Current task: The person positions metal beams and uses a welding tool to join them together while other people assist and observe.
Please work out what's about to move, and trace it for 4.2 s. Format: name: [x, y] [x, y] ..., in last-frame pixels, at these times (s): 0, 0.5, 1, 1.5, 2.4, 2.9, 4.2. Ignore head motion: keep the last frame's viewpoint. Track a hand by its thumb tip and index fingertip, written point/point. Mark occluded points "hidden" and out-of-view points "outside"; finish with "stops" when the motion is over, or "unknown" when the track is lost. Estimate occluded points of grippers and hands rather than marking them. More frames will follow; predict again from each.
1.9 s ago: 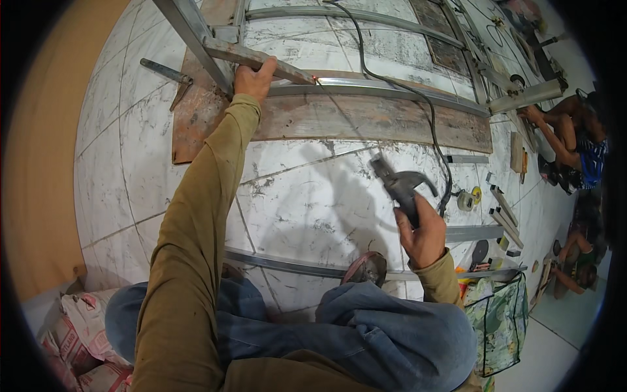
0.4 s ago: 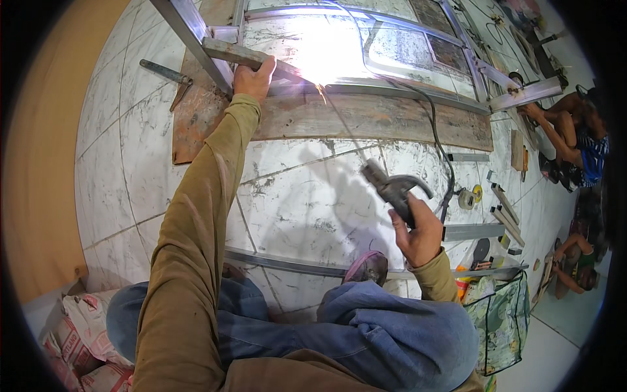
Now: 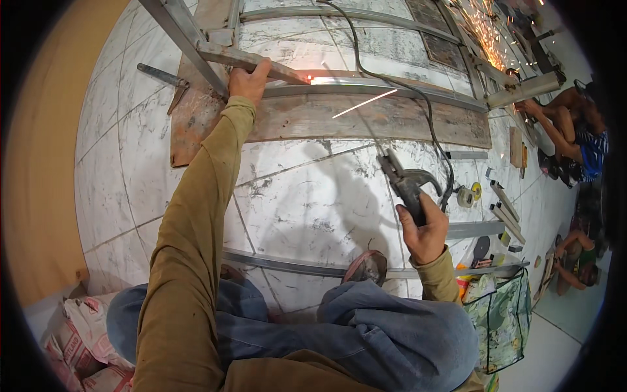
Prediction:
black electrode holder with welding rod: [405, 184] [393, 189] [391, 189] [401, 189] [387, 193] [390, 198] [388, 201]
right hand: [400, 210]/[413, 192] [392, 213]/[405, 193] [391, 212]/[403, 191] [397, 212]/[412, 194] [389, 216]/[401, 195] [391, 222]/[402, 200] [389, 224]/[402, 203]

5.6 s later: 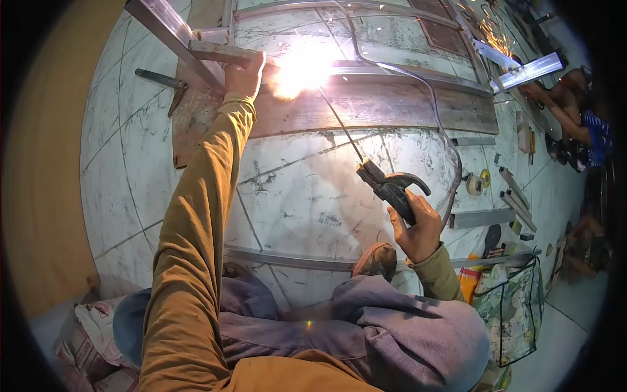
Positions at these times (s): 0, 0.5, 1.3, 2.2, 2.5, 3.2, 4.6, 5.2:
black electrode holder with welding rod: [391, 189] [415, 195] [403, 207] [397, 213] [400, 213] [401, 194] [391, 186] [391, 189]
short square metal tube: [243, 57] [255, 58] [260, 65] stops
left hand: [272, 53]/[267, 58] [265, 49]/[258, 47] [241, 61]/[221, 69] [223, 39]/[202, 43] [220, 38]/[199, 46] [223, 34]/[203, 44] [222, 35]/[199, 44] [219, 40]/[200, 50]
right hand: [400, 214]/[409, 192] [413, 221]/[423, 204] [403, 232]/[413, 211] [405, 248]/[408, 230] [410, 234]/[410, 215] [419, 213]/[414, 196] [410, 203]/[407, 183] [411, 209]/[405, 189]

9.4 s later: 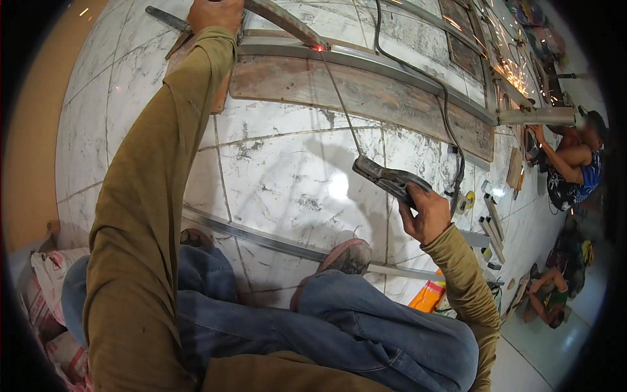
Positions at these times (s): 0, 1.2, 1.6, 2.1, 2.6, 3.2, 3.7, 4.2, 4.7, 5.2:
black electrode holder with welding rod: [392, 180] [392, 175] [391, 175] [389, 181] [390, 174] [388, 175] [386, 171] [395, 168] [381, 175] [382, 176]
right hand: [406, 205]/[407, 185] [405, 200]/[405, 178] [406, 197]/[404, 177] [402, 205]/[404, 183] [402, 200]/[404, 178] [401, 201]/[403, 179] [399, 197]/[401, 173] [401, 194]/[403, 174] [396, 200]/[396, 179] [397, 199]/[398, 179]

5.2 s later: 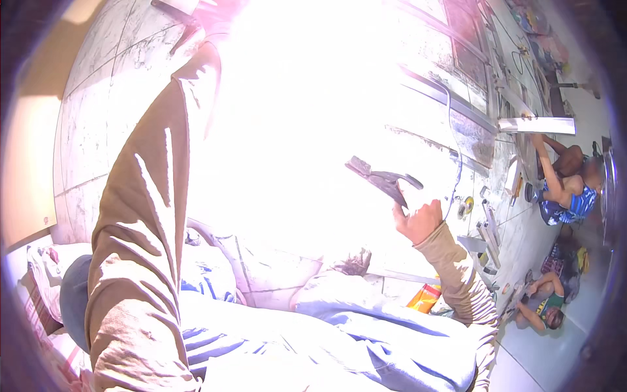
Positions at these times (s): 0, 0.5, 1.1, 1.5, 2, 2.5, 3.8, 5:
black electrode holder with welding rod: [384, 180] [383, 177] [453, 170] [562, 74] hidden outside outside [446, 24]
black welding cable: [447, 91] [447, 91] [447, 91] [435, 81] [480, 8] outside [414, 7] [435, 4]
short square metal tube: [288, 15] [288, 15] [288, 15] [288, 15] [288, 15] [276, 21] [283, 28] [261, 44]
left hand: outside outside outside outside outside outside outside [253, 7]/[216, 13]
right hand: [398, 203]/[399, 184] [394, 198]/[398, 177] [439, 187]/[456, 173] [558, 108]/[568, 92] unknown

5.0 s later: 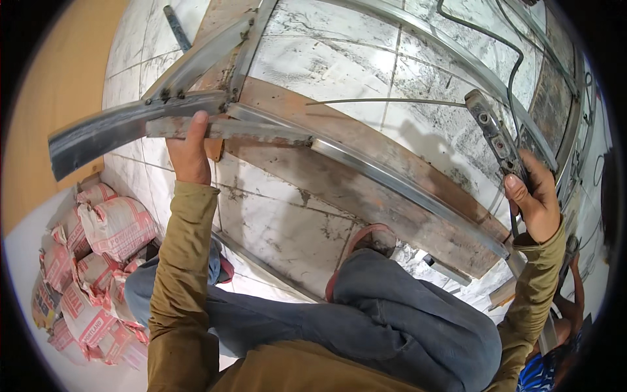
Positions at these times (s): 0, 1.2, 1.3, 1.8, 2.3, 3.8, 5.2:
black electrode holder with welding rod: [498, 142] [476, 155] [476, 154] [476, 153] [465, 142] [472, 153] [466, 151]
left hand: [200, 117]/[182, 100] [192, 126]/[176, 105] stops
right hand: [508, 177]/[508, 154] [493, 194]/[501, 169] [492, 194]/[500, 169] [491, 194]/[499, 168] [484, 184]/[491, 158] [488, 190]/[497, 155] [484, 195]/[493, 162]

